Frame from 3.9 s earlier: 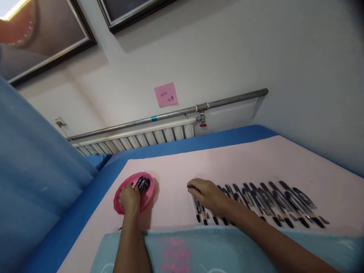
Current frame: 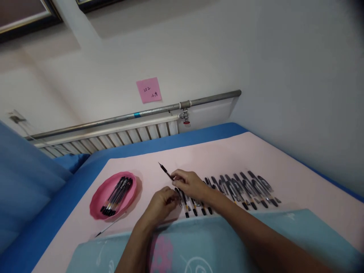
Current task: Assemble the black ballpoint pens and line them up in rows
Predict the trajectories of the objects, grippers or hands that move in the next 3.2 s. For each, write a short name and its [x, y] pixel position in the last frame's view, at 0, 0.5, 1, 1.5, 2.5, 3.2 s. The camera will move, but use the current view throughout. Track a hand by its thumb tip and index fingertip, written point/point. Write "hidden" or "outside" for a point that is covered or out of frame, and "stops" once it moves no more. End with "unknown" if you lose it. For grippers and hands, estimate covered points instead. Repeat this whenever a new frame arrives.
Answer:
clear pen barrel with black grip: [168, 174] [170, 175] [164, 188] stops
left hand: [176, 201]/[179, 202] [176, 205]/[179, 207] [148, 178]/[147, 177] [152, 178]/[151, 177] [150, 178]/[150, 176] [154, 178]/[153, 177]
right hand: [175, 182]/[170, 178] [176, 182]/[170, 178] [173, 193]/[168, 193] [172, 194]/[167, 193] [166, 194]/[162, 193] [168, 192]/[165, 193]

